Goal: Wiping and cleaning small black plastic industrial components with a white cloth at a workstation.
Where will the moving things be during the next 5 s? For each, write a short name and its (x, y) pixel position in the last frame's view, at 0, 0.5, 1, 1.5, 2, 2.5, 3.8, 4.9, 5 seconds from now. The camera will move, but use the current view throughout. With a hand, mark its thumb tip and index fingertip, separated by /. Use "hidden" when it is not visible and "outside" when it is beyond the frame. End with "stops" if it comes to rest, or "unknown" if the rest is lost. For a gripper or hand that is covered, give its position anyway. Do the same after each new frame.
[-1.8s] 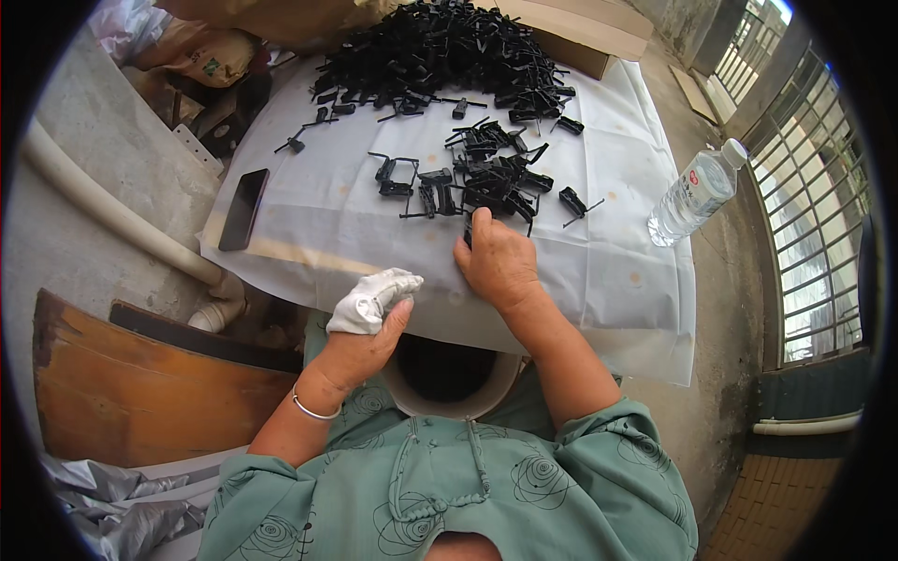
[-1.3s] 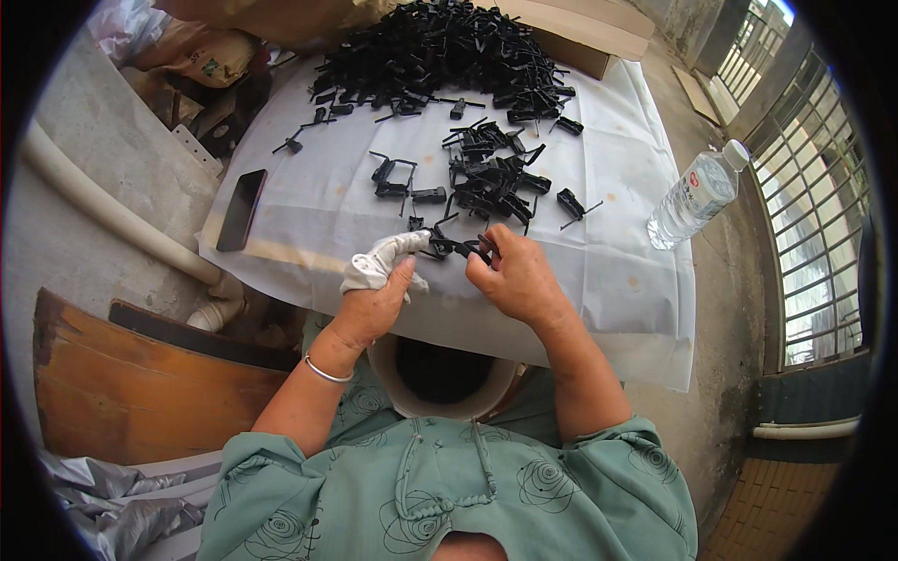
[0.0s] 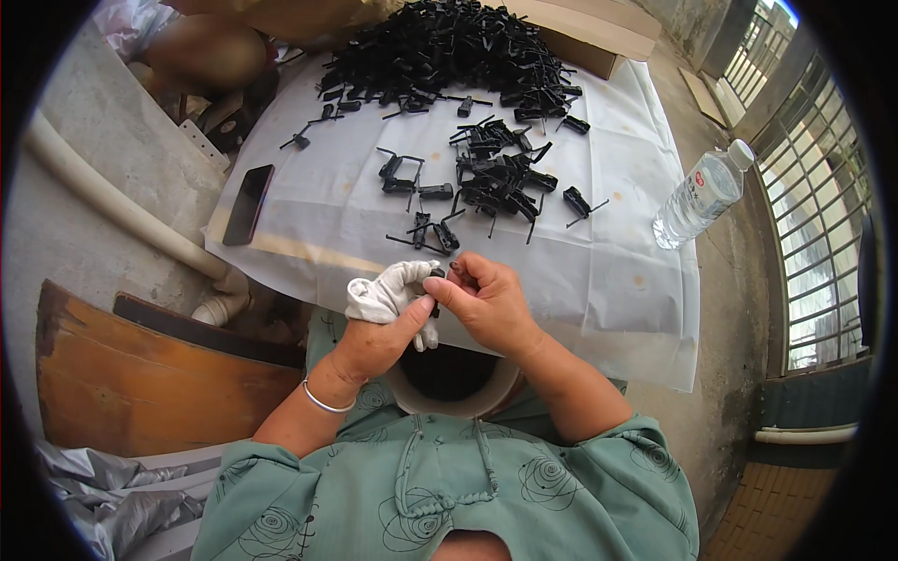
black plastic clip part: (435, 285) (425, 283) (401, 270) (413, 285) (422, 303) hidden hidden hidden hidden
black plastic clip part: (446, 237) (446, 237) (446, 237) (446, 237) (446, 237) (430, 295) (399, 263) hidden hidden
left hand: (429, 298)/(437, 271) (426, 296)/(426, 265) (412, 282)/(412, 251) (419, 298)/(433, 274) (424, 313)/(431, 283) (423, 302)/(432, 273) (408, 276)/(408, 250) (416, 306)/(416, 269) (413, 299)/(413, 264)
right hand: (431, 283)/(450, 289) (431, 288)/(435, 305) (442, 297)/(445, 287) (429, 291)/(446, 304) (435, 289)/(452, 293) (444, 303)/(447, 278) (441, 290)/(444, 285) (444, 260)/(454, 262) (446, 255)/(455, 254)

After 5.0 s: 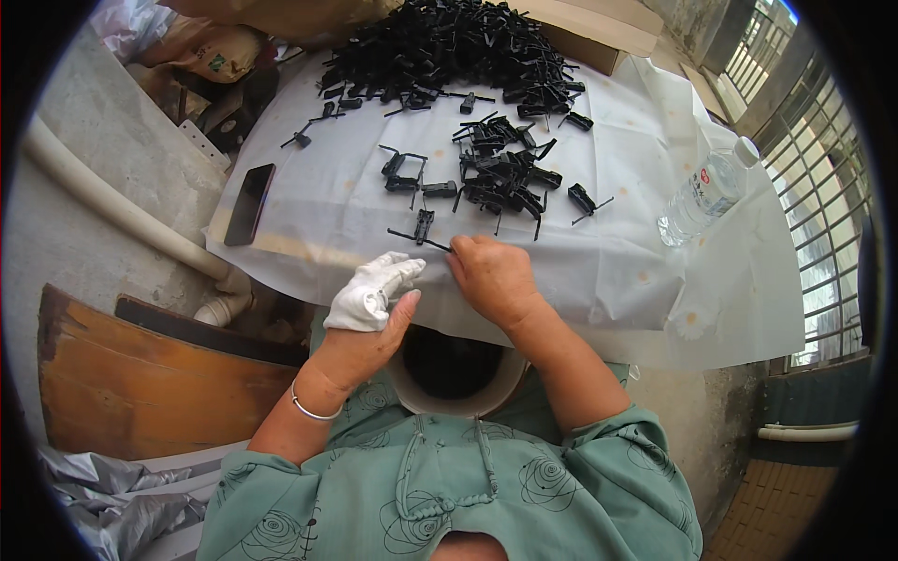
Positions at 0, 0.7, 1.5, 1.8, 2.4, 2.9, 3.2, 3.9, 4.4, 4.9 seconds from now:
small metal trimming knife: hidden hidden (439, 283) (456, 275) hidden hidden hidden (468, 260) (461, 271) (453, 283)
black plastic clip part: (424, 226) (433, 260) (406, 255) (426, 281) (410, 281) hidden hidden hidden hidden hidden
black plastic clip part: (441, 189) (441, 189) (441, 189) (441, 189) (441, 189) (446, 263) (445, 290) (449, 287) (436, 278) (413, 259)
left hand: (416, 298)/(415, 263) (434, 276)/(438, 250) (409, 262)/(408, 237) (428, 297)/(441, 267) (415, 291)/(420, 266) (375, 261)/(386, 246) (424, 283)/(437, 273) (436, 284)/(442, 266) (437, 292)/(436, 259) (415, 268)/(418, 238)
right hand: (448, 253)/(457, 252) (452, 254)/(460, 273) (446, 284)/(451, 282) (438, 282)/(444, 279) (420, 279)/(436, 293) (435, 274)/(437, 261) (446, 272)/(444, 274) (442, 269)/(455, 275) (440, 278)/(451, 293) (455, 290)/(455, 280)

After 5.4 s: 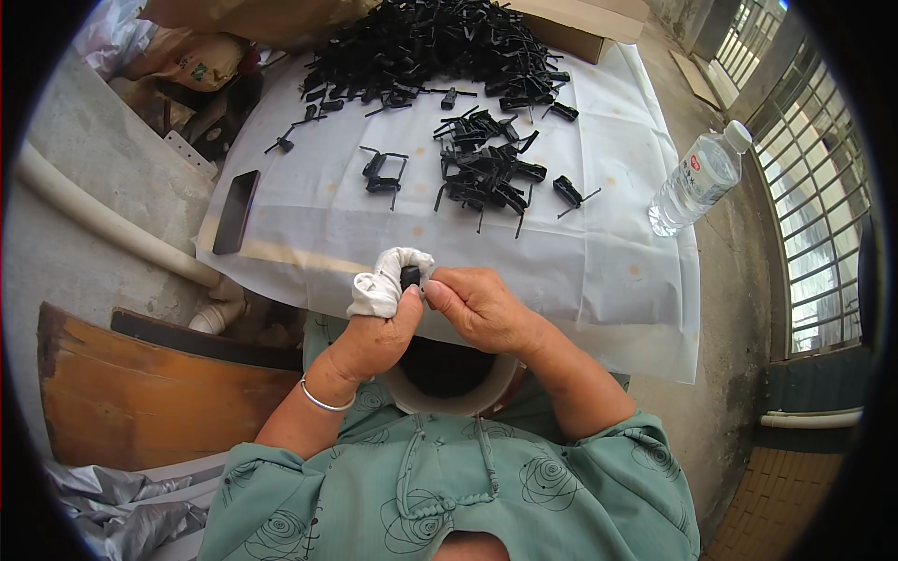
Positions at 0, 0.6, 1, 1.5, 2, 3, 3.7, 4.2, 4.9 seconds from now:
small metal trimming knife: hidden hidden hidden hidden hidden (448, 272) (496, 239) (527, 218) hidden
black plastic clip part: hidden hidden (439, 224) (439, 254) (436, 285) (401, 254) (419, 275) hidden hidden
black plastic clip part: hidden hidden hidden (513, 200) (513, 200) (513, 200) (513, 200) (513, 200) (459, 253)
left hand: (417, 291)/(425, 263) (416, 297)/(422, 268) (420, 257)/(411, 230) (425, 270)/(430, 253) (431, 282)/(438, 261) (408, 271)/(402, 238) (426, 287)/(435, 263) (435, 315)/(446, 286) (446, 261)/(439, 231)
right hand: (428, 287)/(439, 296) (428, 265)/(439, 272) (461, 244)/(461, 223) (434, 287)/(425, 272) (423, 300)/(423, 274) (442, 277)/(445, 281) (435, 280)/(449, 293) (505, 211)/(515, 209) (487, 272)/(487, 262)

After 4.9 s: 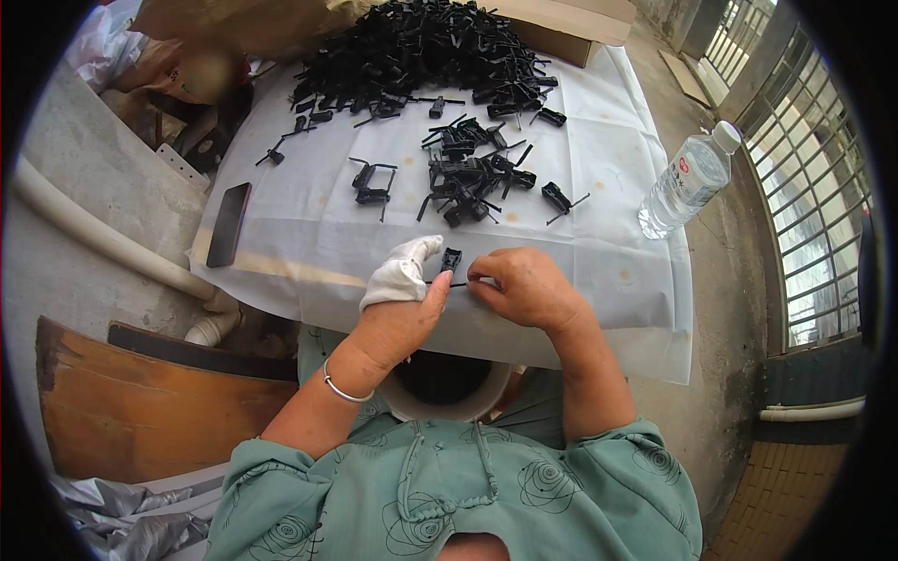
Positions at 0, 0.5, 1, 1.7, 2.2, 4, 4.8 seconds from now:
small metal trimming knife: hidden hidden hidden hidden (454, 271) hidden (473, 292)
black plastic clip part: (450, 262) (439, 299) (436, 275) (426, 279) (410, 265) (416, 294) hidden
black plastic clip part: (456, 215) (456, 215) (456, 215) (456, 215) (456, 215) (456, 215) (463, 341)
left hand: (438, 271)/(431, 241) (437, 293)/(455, 274) (438, 291)/(441, 264) (431, 295)/(431, 269) (420, 279)/(415, 246) (426, 311)/(430, 279) (442, 359)/(448, 346)
right hand: (479, 280)/(478, 271) (447, 298)/(448, 291) (447, 274)/(459, 280) (436, 280)/(444, 298) (441, 278)/(444, 284) (430, 288)/(444, 301) (463, 308)/(467, 308)

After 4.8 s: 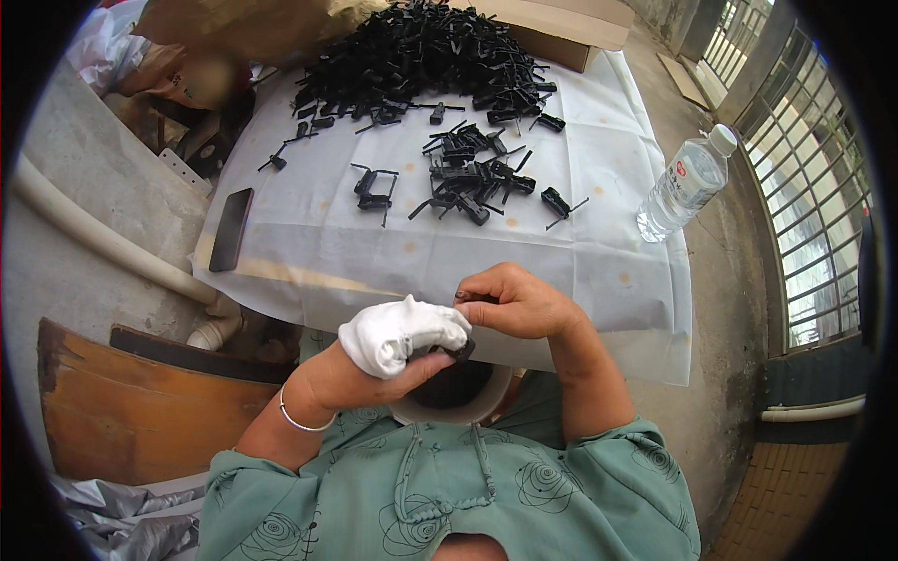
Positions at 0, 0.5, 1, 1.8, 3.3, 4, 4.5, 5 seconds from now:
small metal trimming knife: (471, 297) (458, 296) (452, 294) (444, 291) (490, 238) hidden hidden (444, 292)
black plastic clip part: (462, 346) (437, 274) (428, 280) (396, 267) hidden hidden hidden hidden
black plastic clip part: hidden hidden hidden hidden (470, 230) (430, 279) (421, 287) (396, 267)
left hand: (441, 364)/(447, 351) (429, 280)/(436, 271) (428, 300)/(430, 273) (409, 281)/(406, 249) (415, 273)/(436, 271) (426, 287)/(427, 267) (428, 297)/(428, 270) (406, 281)/(403, 258)
right hand: (462, 313)/(466, 313) (426, 302)/(435, 288) (442, 283)/(452, 290) (440, 298)/(438, 289) (480, 242)/(492, 227) (431, 303)/(436, 290) (431, 287)/(440, 301) (440, 298)/(440, 289)

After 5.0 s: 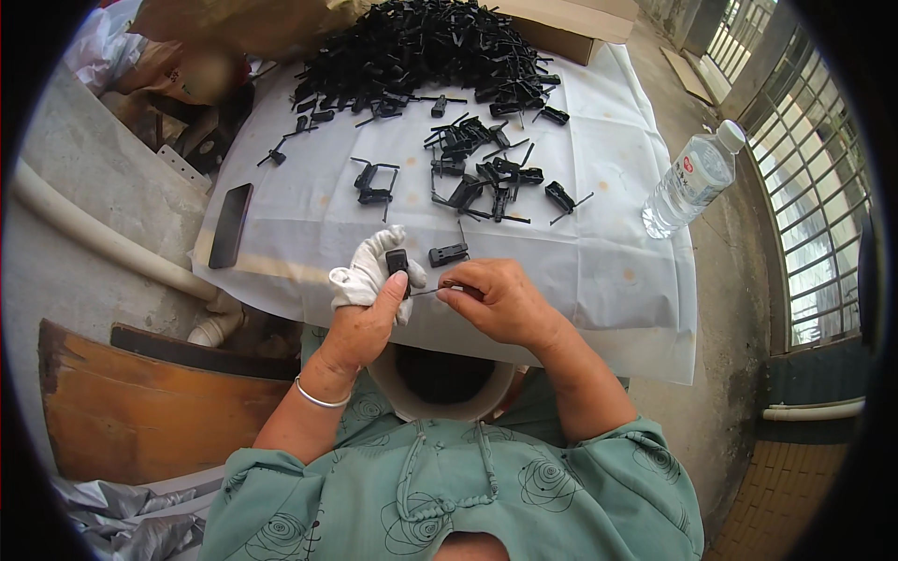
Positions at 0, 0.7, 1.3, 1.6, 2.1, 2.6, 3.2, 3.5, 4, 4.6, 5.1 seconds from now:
black plastic clip part: (397, 262) (415, 288) hidden hidden hidden hidden hidden hidden hidden hidden hidden
black plastic clip part: (448, 255) (448, 255) (421, 269) (429, 273) (424, 276) (407, 268) (411, 279) (412, 280) hidden hidden hidden
left hand: (407, 277)/(404, 253) (422, 299)/(427, 273) (415, 280)/(411, 259) (420, 275)/(420, 254) (425, 294)/(425, 265) (422, 282)/(412, 249) (417, 296)/(427, 268) (416, 297)/(421, 269) (414, 279)/(417, 261) (426, 277)/(432, 248) (427, 284)/(424, 253)
right hand: (442, 294)/(442, 284) (422, 292)/(434, 300) (433, 280)/(437, 276) (420, 313)/(433, 304) (431, 283)/(439, 294) (435, 275)/(441, 288) (430, 287)/(440, 290) (420, 287)/(435, 299) (478, 228)/(485, 230) (428, 282)/(446, 273) (431, 271)/(444, 290)

